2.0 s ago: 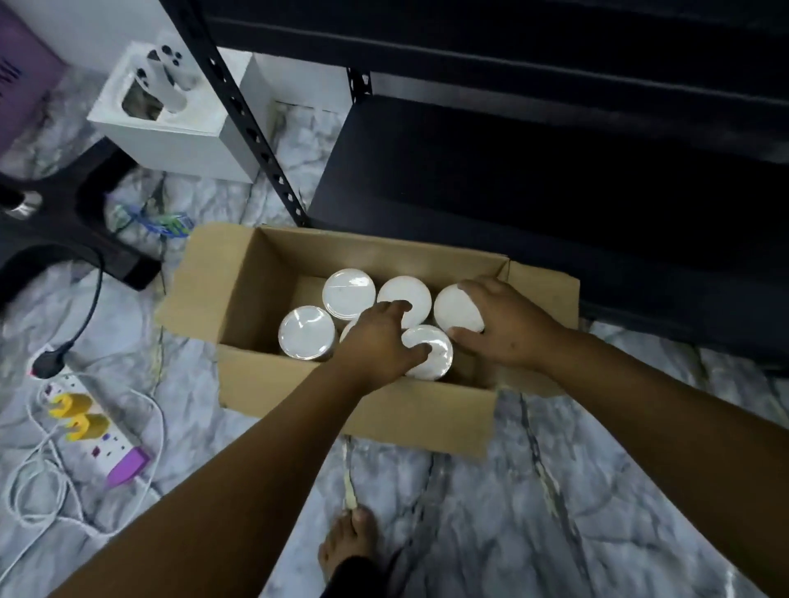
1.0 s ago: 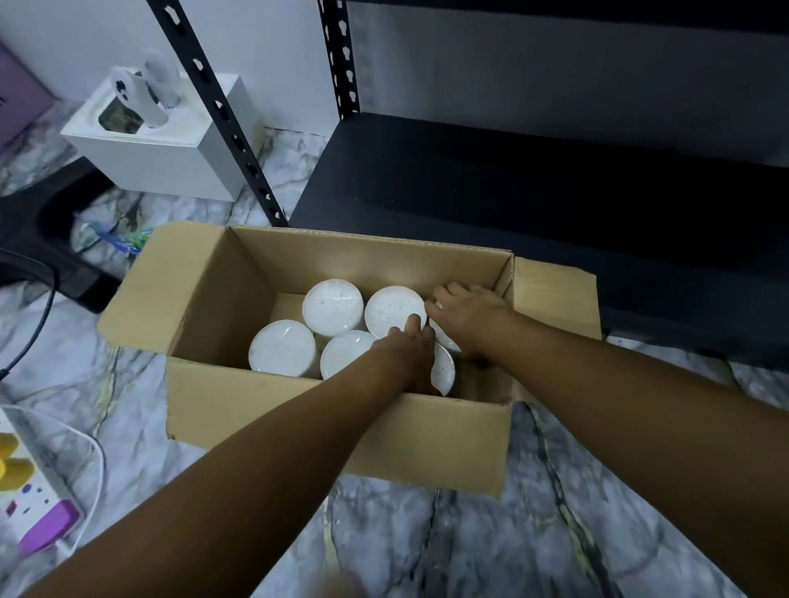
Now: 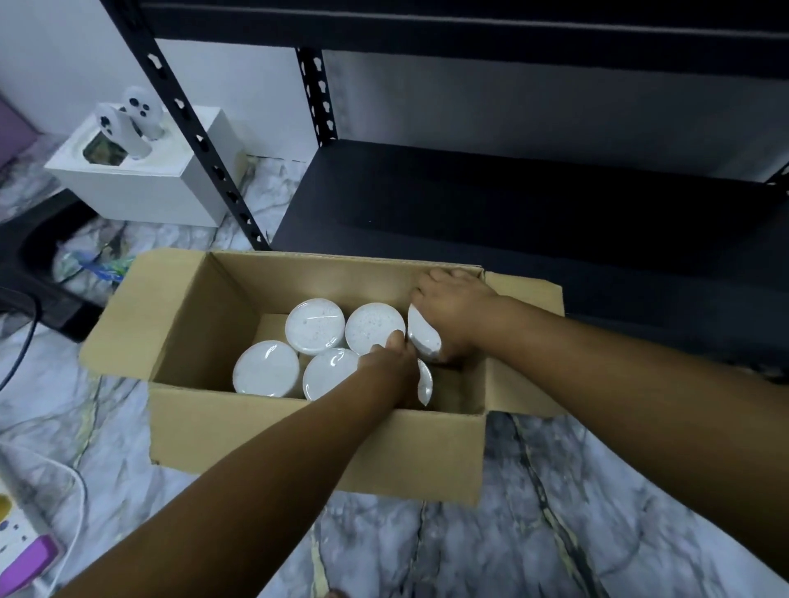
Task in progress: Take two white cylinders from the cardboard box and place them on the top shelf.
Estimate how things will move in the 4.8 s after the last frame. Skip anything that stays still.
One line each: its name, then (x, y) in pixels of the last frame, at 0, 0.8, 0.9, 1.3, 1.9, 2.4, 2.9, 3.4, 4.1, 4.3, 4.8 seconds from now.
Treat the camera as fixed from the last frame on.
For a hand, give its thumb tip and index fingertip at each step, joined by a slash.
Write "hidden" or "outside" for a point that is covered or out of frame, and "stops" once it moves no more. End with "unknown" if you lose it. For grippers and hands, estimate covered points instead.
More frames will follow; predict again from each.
white cylindrical container: (418, 382) (325, 349) (313, 345) (305, 332) (288, 342) (292, 333) (279, 319) (251, 286) outside hidden hidden
white cylindrical container: (425, 330) (381, 318) (366, 317) (354, 310) (368, 314) (363, 311) (364, 308) (377, 270) (410, 21) hidden hidden
left hand: (417, 396)/(403, 344) (343, 378)/(316, 296) (333, 374)/(306, 297) (319, 359)/(294, 289) (280, 388)/(273, 309) (294, 372)/(281, 309) (293, 347)/(270, 285) (280, 323)/(238, 255) (105, 120)/(28, 18) unknown
right hand: (420, 346)/(409, 293) (379, 350)/(380, 266) (360, 347)/(367, 270) (342, 338)/(352, 283) (360, 356)/(398, 287) (350, 344)/(375, 286) (351, 332)/(382, 276) (359, 306)/(395, 234) (287, 92)/outside unknown

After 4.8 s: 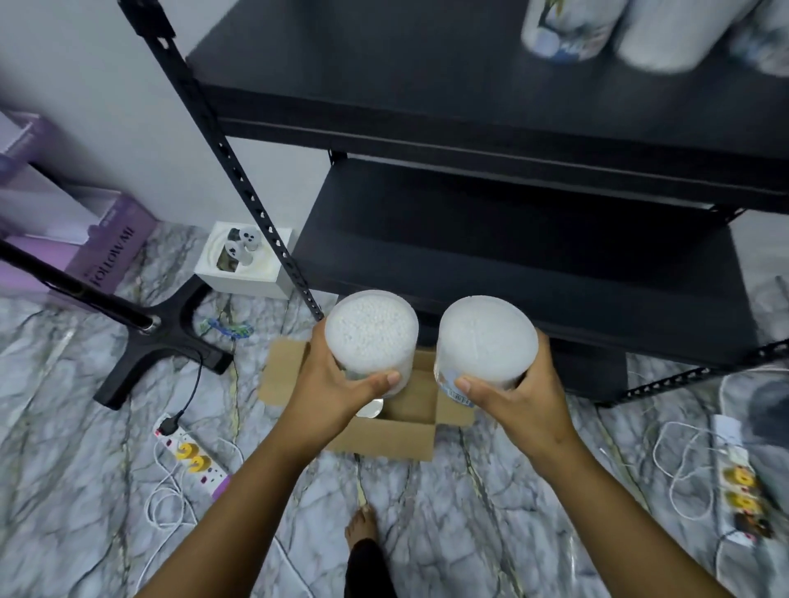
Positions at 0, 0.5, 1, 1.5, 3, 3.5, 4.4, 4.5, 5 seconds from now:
white cylindrical container: (371, 339) (428, 277) (469, 97) outside outside outside outside stops
white cylindrical container: (486, 346) (603, 310) (666, 200) (737, 33) (626, 25) outside (625, 6) stops
left hand: (402, 377)/(353, 309) (479, 328)/(400, 215) (524, 128)/outside outside outside (568, 2)/outside (430, 121)/(415, 89) (412, 168)/(400, 134) (343, 292)/(333, 260)
right hand: (460, 390)/(507, 316) (575, 363)/(653, 262) (628, 210)/(763, 109) (711, 9)/outside (605, 16)/outside outside (525, 137)/(590, 111) (495, 188)/(548, 163) (430, 307)/(470, 271)

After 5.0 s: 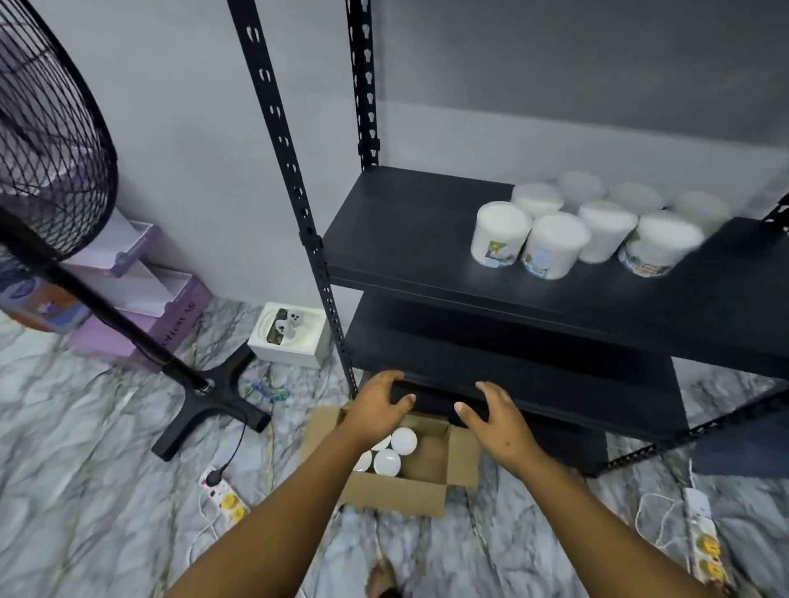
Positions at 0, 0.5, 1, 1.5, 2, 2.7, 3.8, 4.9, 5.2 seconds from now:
white cylindrical container: (387, 462) (387, 462) (387, 462) (391, 463) (394, 464) (395, 455) (357, 450) (365, 450) (364, 446)
white cylindrical container: (403, 440) (403, 440) (403, 440) (399, 443) (404, 446) (410, 442) (379, 436) (391, 436) (391, 436)
left hand: (412, 392)/(402, 371) (395, 431)/(388, 416) (389, 462)/(378, 447) (394, 475)/(388, 447) (392, 476)/(393, 443) (395, 470)/(391, 437) (359, 465)/(342, 431) (367, 469)/(358, 435) (365, 463)/(357, 436)
right hand: (457, 403)/(477, 380) (424, 437)/(436, 411) (397, 452)/(404, 432) (397, 460)/(396, 431) (403, 458)/(397, 431) (405, 457)/(408, 425) (376, 453)/(385, 421) (384, 453)/(395, 425) (385, 452)/(396, 425)

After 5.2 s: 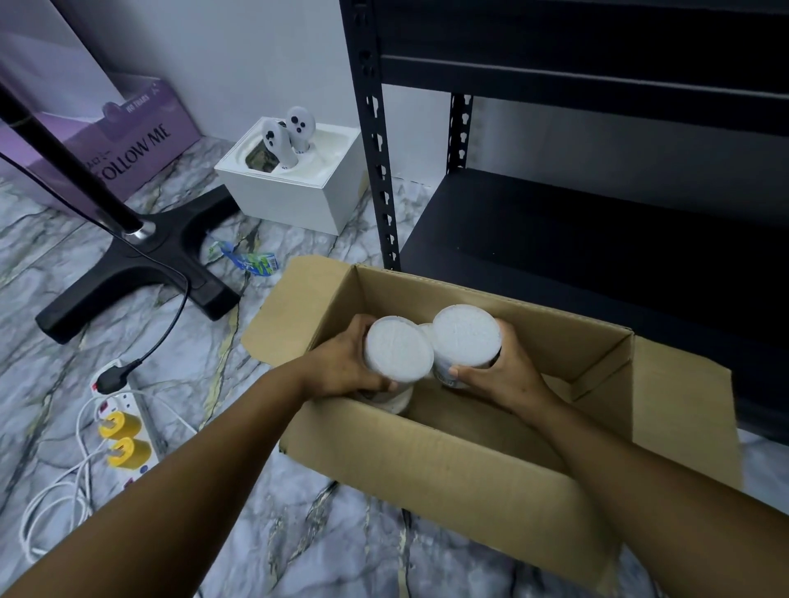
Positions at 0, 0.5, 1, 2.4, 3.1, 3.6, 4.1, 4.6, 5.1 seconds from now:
white cylindrical container: (398, 354) (385, 331) (378, 310) hidden hidden hidden hidden hidden hidden
white cylindrical container: (465, 342) (460, 326) (461, 301) hidden hidden hidden hidden hidden hidden
left hand: (395, 386)/(384, 323) (399, 362)/(382, 300) (397, 336)/(356, 273) unknown
right hand: (448, 371)/(481, 318) (439, 353)/(474, 299) (436, 326)/(481, 272) unknown

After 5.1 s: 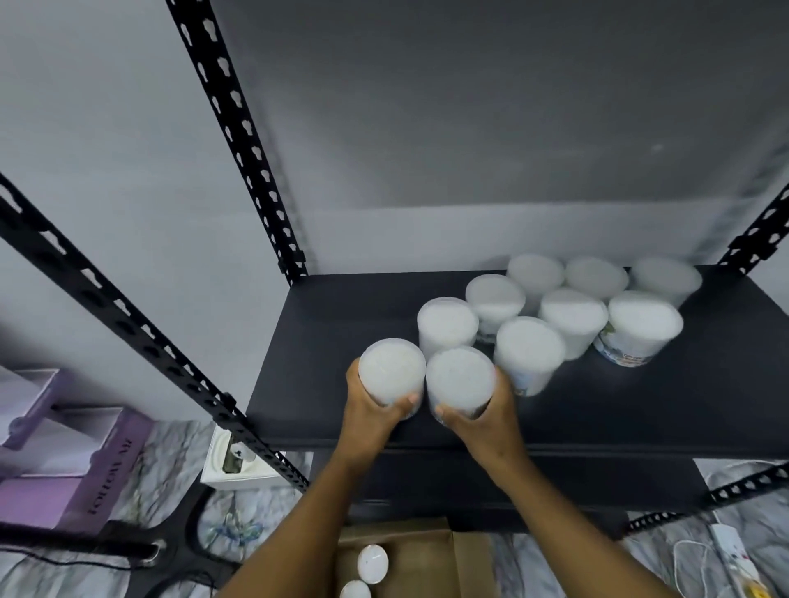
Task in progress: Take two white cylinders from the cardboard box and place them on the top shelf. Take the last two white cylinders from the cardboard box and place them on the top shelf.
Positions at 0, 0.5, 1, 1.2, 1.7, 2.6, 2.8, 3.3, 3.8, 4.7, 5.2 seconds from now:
white cylindrical container: (448, 324) (434, 298) (431, 289) (429, 287) (429, 287) (429, 287) (429, 287) hidden hidden hidden hidden
white cylindrical container: (392, 375) (386, 347) (384, 338) (384, 335) (388, 330) stops
white cylindrical container: (461, 382) (449, 348) (446, 338) (445, 337) stops
white cylindrical container: (355, 592) (355, 592) (355, 592) (355, 592) (355, 592) (355, 592) (355, 592) (355, 592) (361, 596) (361, 582) (382, 563)
white cylindrical container: (372, 563) (372, 563) (372, 563) (372, 563) (372, 563) (372, 563) (372, 563) (372, 563) (372, 566) (376, 566) (404, 562)
left hand: (419, 396)/(372, 353) (410, 369)/(367, 327) (407, 360)/(363, 319) (406, 358)/(364, 318) (389, 386)/(348, 350) outside outside outside (366, 596)/(349, 573) outside/(353, 572) outside/(374, 553)
right hand: (434, 408)/(471, 358) (425, 370)/(463, 326) (422, 360)/(454, 317) (421, 359)/(452, 314) (424, 386)/(460, 348) outside/(395, 576) outside outside/(381, 587) (373, 587)/(371, 558) (384, 588)/(363, 562) (400, 591)/(394, 553)

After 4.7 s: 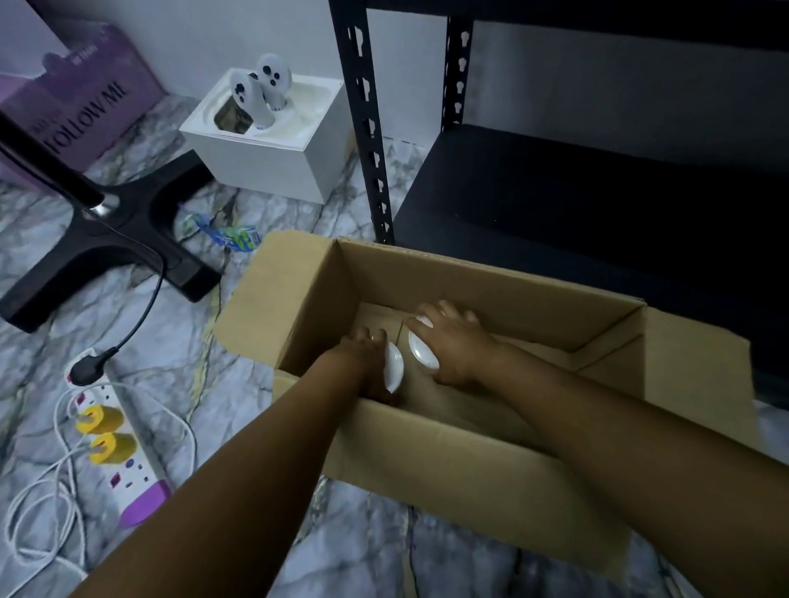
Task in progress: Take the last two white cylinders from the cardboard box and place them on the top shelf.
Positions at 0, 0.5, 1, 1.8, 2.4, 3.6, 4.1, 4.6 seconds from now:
white cylindrical container: (388, 367) (433, 354) (432, 348) (421, 347) (425, 337) (471, 218) hidden hidden
white cylindrical container: (423, 345) (478, 357) (485, 359) (490, 359) (493, 348) (733, 171) hidden hidden
left hand: (391, 398)/(382, 328) (436, 387)/(431, 312) (436, 385)/(432, 304) (423, 387)/(410, 316) (419, 369)/(407, 316) (552, 223)/(446, 47) unknown
right hand: (433, 369)/(406, 315) (467, 383)/(474, 321) (478, 400)/(507, 313) (479, 402)/(499, 340) (481, 377)/(513, 327) (786, 191)/outside unknown

